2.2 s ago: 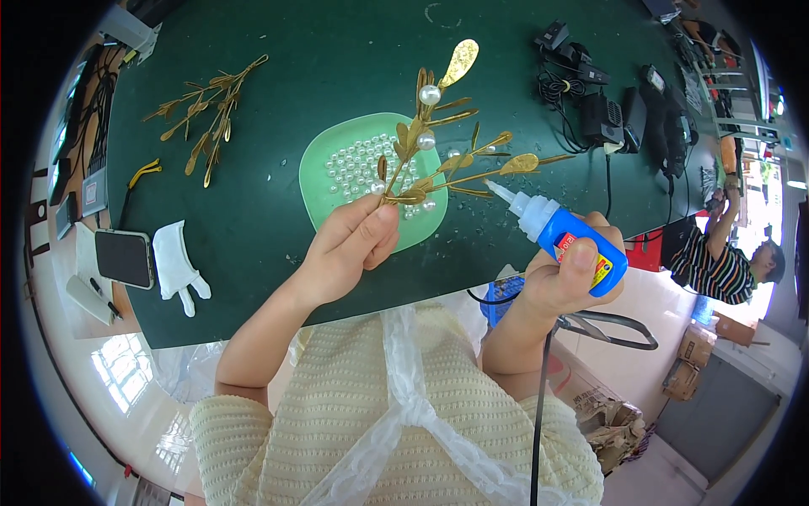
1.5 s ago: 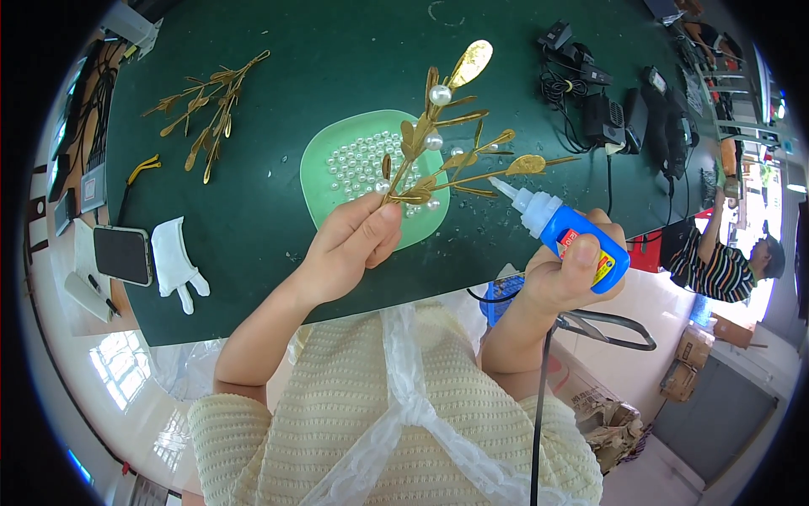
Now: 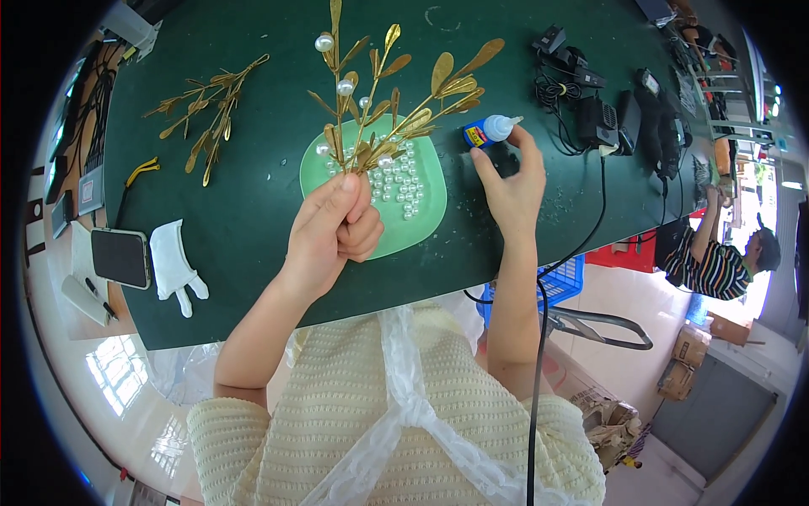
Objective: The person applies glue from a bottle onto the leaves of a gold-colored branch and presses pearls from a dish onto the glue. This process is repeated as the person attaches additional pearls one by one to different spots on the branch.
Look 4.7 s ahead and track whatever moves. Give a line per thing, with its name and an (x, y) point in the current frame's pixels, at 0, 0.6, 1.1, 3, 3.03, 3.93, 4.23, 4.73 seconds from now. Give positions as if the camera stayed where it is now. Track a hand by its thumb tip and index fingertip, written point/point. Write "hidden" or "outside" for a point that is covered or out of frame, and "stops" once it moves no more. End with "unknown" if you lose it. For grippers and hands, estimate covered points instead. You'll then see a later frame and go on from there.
gold leafy branch: hidden (371, 108) (377, 110) (438, 160) (438, 160) (436, 161) (429, 157) (409, 149)
white pearl: hidden hidden (410, 171) (498, 184) (498, 183) (494, 187) (486, 185) (451, 188)
right hand: (485, 153)/(509, 134) (422, 183)/(426, 172) (417, 181)/(424, 171) (503, 203)/(498, 171) (503, 203)/(498, 171) (498, 204)/(497, 175) (488, 199)/(489, 174) (492, 206)/(480, 182)

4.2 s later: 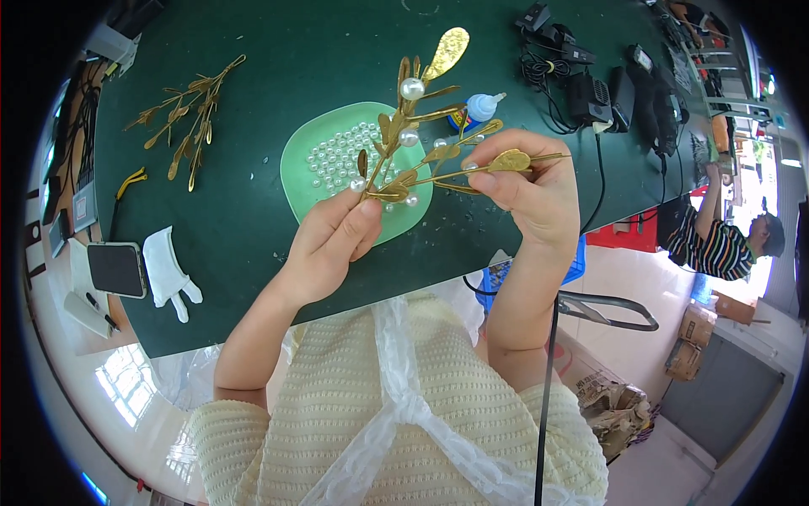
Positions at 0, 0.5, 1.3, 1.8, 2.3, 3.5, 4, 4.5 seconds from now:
gold leafy branch: (411, 142) (389, 135) (382, 134) (377, 118) (375, 117) (391, 118) (395, 120) (396, 122)
blue glue bottle: (471, 114) (471, 114) (471, 114) (471, 114) (492, 105) (594, 199) (589, 202) (584, 200)
white pearl: (470, 167) (435, 172) (414, 175) (410, 147) (412, 145) (433, 139) stops
left hand: (370, 201)/(360, 235) (354, 200)/(348, 238) (348, 196)/(341, 240) (341, 180)/(336, 224) (342, 178)/(337, 223) (352, 183)/(351, 214) stops
right hand: (473, 181)/(474, 155) (477, 188)/(463, 163) (494, 181)/(494, 158) (477, 144)/(526, 106) (480, 131)/(489, 118) (599, 201)/(582, 205) (599, 195)/(570, 199) (591, 186)/(572, 198)

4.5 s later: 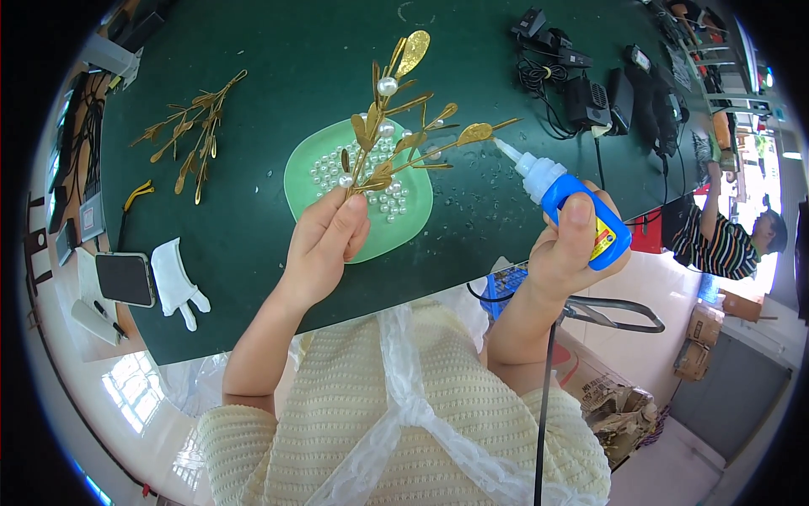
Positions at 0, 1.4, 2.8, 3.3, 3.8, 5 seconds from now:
gold leafy branch: (392, 135) (397, 139) (343, 113) (341, 112) (347, 114) (398, 141)
blue glue bottle: (574, 207) (567, 216) (472, 135) stops
white pearl: (434, 153) (438, 156) (391, 119) (393, 117) (399, 123) (439, 161)
white pearl: hidden hidden hidden hidden (399, 182) (512, 150)
left hand: (355, 197)/(355, 229) (358, 198)/(355, 232) (320, 177)/(323, 220) (322, 177)/(326, 217) (327, 180)/(329, 221) (358, 200)/(348, 237)
right hand: (582, 192)/(566, 205) (559, 203)/(562, 211) (455, 152)/(473, 126) (413, 194)/(416, 179) (409, 190)/(413, 182) (514, 163)/(515, 143)

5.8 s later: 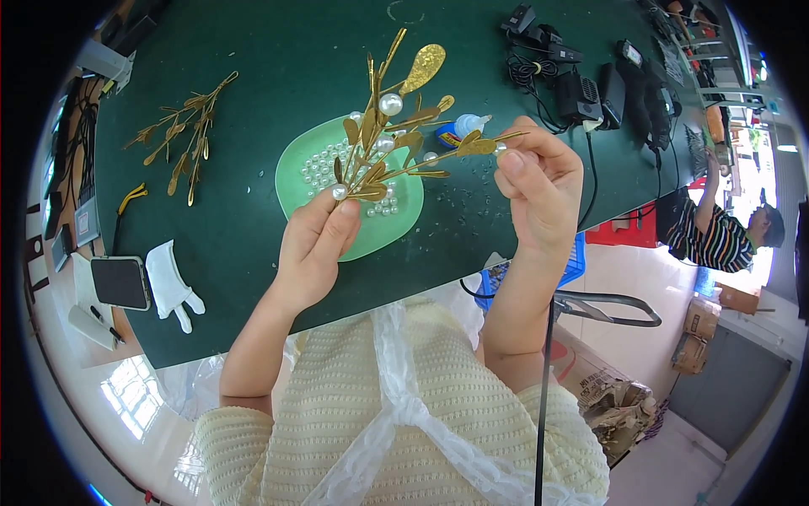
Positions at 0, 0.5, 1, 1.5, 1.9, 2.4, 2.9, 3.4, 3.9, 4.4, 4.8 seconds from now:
gold leafy branch: (392, 143) (361, 145) (341, 156) (324, 169) (327, 166) (323, 174) (326, 163) (331, 173) (325, 176) stops
white pearl: (430, 159) hidden hidden hidden hidden hidden (336, 211) (344, 219) stops
white pearl: (501, 149) (476, 158) (480, 187) (472, 207) (474, 198) (465, 213) (394, 195) (472, 221) (474, 222) (464, 229) (464, 222)
left hand: (351, 200)/(344, 234) (338, 205)/(338, 233) (325, 222)/(324, 234) (315, 221)/(312, 222) (314, 217)/(317, 225) (322, 229)/(311, 223) (317, 224)/(316, 227) (325, 226)/(319, 229) (320, 229)/(319, 225) (331, 218)/(330, 216) (326, 222)/(323, 220)
right hand: (499, 161)/(504, 143) (479, 179)/(491, 156) (482, 208)/(505, 190) (480, 224)/(498, 208) (475, 222)/(492, 186) (485, 226)/(499, 209) (476, 231)/(498, 190) (464, 237)/(486, 220) (474, 240)/(495, 215) (464, 255)/(487, 235) (465, 243)/(486, 224)

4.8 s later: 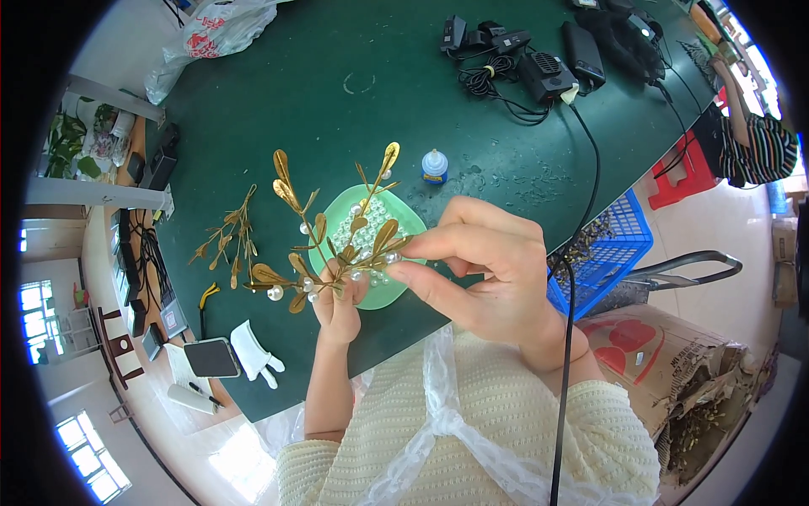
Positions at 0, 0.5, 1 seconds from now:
gold leafy branch: (332, 244) (327, 231) (296, 205)
white pearl: (356, 275) (336, 241) (315, 205)
white pearl: (392, 258) (385, 231) (309, 178)
left hand: (342, 281)/(349, 279) (335, 274)/(345, 282) (303, 257)/(330, 282)
right hand: (406, 273)/(405, 254) (418, 248)/(422, 226) (493, 193)/(482, 189)

